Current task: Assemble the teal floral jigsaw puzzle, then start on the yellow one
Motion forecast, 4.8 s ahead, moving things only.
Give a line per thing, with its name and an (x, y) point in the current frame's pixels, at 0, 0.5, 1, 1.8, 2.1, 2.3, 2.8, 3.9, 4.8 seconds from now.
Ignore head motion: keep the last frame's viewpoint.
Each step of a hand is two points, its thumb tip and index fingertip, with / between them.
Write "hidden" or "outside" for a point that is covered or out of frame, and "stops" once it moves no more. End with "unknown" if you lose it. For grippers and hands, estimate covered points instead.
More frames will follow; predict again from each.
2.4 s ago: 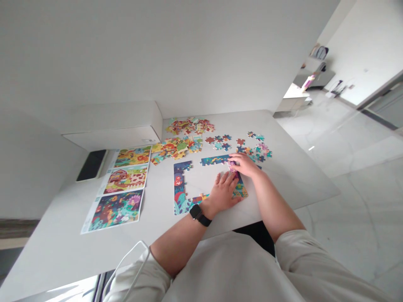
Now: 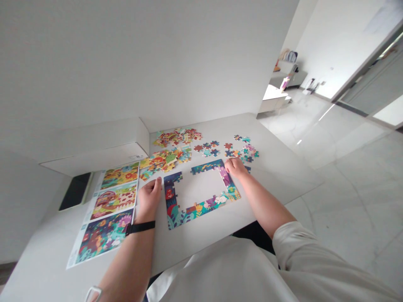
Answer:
navy and orange edge piece: (247, 169) (247, 169) (247, 169) (247, 169) (247, 169) (247, 169) (247, 169) (210, 166) (176, 176)
left hand: (160, 179)/(159, 191) (160, 179)/(159, 191) (160, 179)/(159, 191) (161, 180)/(161, 192) (163, 179)/(163, 192) (175, 176)/(174, 186) (237, 174)/(240, 170) (213, 163)/(208, 162) (177, 170)/(172, 172)
right hand: (226, 160)/(228, 172) (243, 149)/(239, 145) (253, 153)/(248, 148) (251, 158)/(249, 155) (249, 162)/(247, 158) (250, 161)/(248, 157) (252, 157)/(249, 155) (244, 150)/(240, 150) (192, 176)/(184, 164)

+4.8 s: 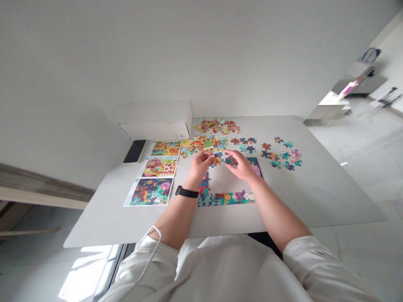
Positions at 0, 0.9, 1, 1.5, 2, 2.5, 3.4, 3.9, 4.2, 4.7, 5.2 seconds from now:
navy and orange edge piece: (216, 160) (227, 155) (227, 156) (221, 161) stops
left hand: (217, 155)/(210, 156) (206, 156)/(206, 152) (208, 160)/(208, 156) (211, 166)/(214, 163) (213, 166)/(216, 161) (221, 172)/(225, 166) (222, 174)/(226, 165) (211, 163)/(213, 159) (209, 167)/(210, 160) (208, 189)/(207, 168) (208, 190)/(206, 170)
right hand: (227, 164)/(223, 151) (232, 156)/(226, 150) (231, 158)/(226, 153) (227, 163)/(222, 161) (226, 165)/(220, 162) (230, 164)/(224, 160) (229, 165)/(223, 160) (239, 152)/(235, 148) (260, 159)/(257, 155) (257, 184)/(253, 174) (255, 183)/(252, 174)

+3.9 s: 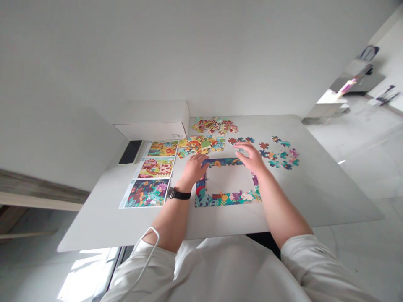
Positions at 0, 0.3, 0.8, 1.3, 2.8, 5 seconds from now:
purple flower puzzle piece: (293, 153) (293, 153) (293, 153) (293, 153) (293, 153) (291, 142)
left hand: (208, 164)/(210, 159) (206, 168)/(207, 161) (205, 189)/(204, 168) (205, 191)/(203, 171) (200, 175)/(190, 184) unknown
right hand: (236, 152)/(232, 148) (257, 159)/(254, 154) (254, 184)/(251, 174) (253, 183)/(250, 174) (265, 168)/(267, 180) (289, 141)/(294, 142)

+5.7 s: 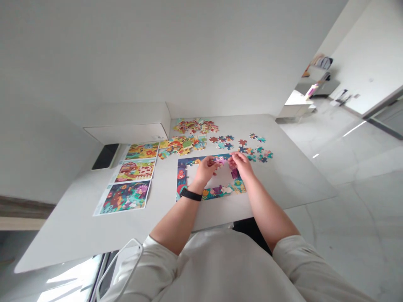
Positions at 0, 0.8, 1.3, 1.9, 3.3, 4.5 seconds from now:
left hand: (221, 163)/(216, 160) (218, 168)/(217, 158) (220, 168)/(222, 163) (222, 168)/(225, 165) (226, 172)/(226, 165) (185, 166)/(187, 165)
right hand: (231, 154)/(230, 155) (226, 161)/(226, 159) (235, 156)/(233, 158) (234, 162)/(229, 161) (232, 164)/(226, 162) (236, 160)/(231, 159)

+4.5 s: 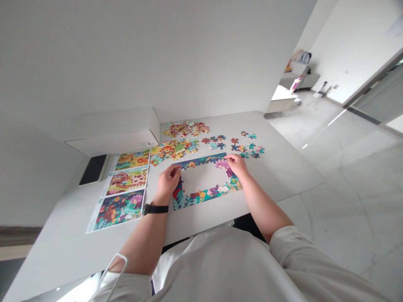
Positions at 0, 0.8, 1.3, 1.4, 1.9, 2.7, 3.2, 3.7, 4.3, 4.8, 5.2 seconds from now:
teal and pink puzzle piece: (260, 149) (261, 150) (247, 147) (243, 147) (210, 168) (206, 168) (207, 166) (207, 167) stops
left hand: (179, 171)/(180, 169) (181, 171)/(182, 169) (182, 165)/(183, 162) (189, 164)/(189, 160) (211, 171)/(207, 172) (204, 169)/(202, 173) (206, 170)/(204, 175) (207, 171)/(203, 173) (206, 171)/(205, 170) (211, 176)/(201, 169) (208, 176)/(204, 167)
right hand: (229, 160)/(224, 159) (262, 154)/(262, 151) unknown

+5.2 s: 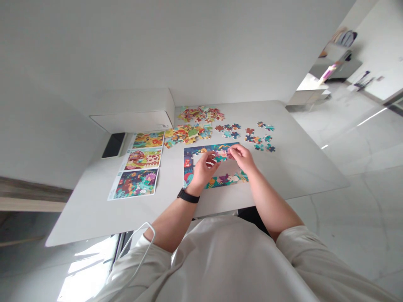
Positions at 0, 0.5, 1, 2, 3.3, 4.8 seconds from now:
teal and pink puzzle piece: (220, 156) (225, 160) (232, 160) stops
left hand: (219, 163)/(215, 154) (223, 165)/(220, 156) (231, 163)/(229, 156) (229, 165)/(232, 160) (234, 166)/(236, 156) (189, 154)/(183, 164)
right hand: (229, 148)/(229, 151) (242, 157)/(242, 158) (242, 158)/(239, 159) (239, 161)/(237, 161) (238, 161)/(235, 160) (267, 142)/(264, 141)

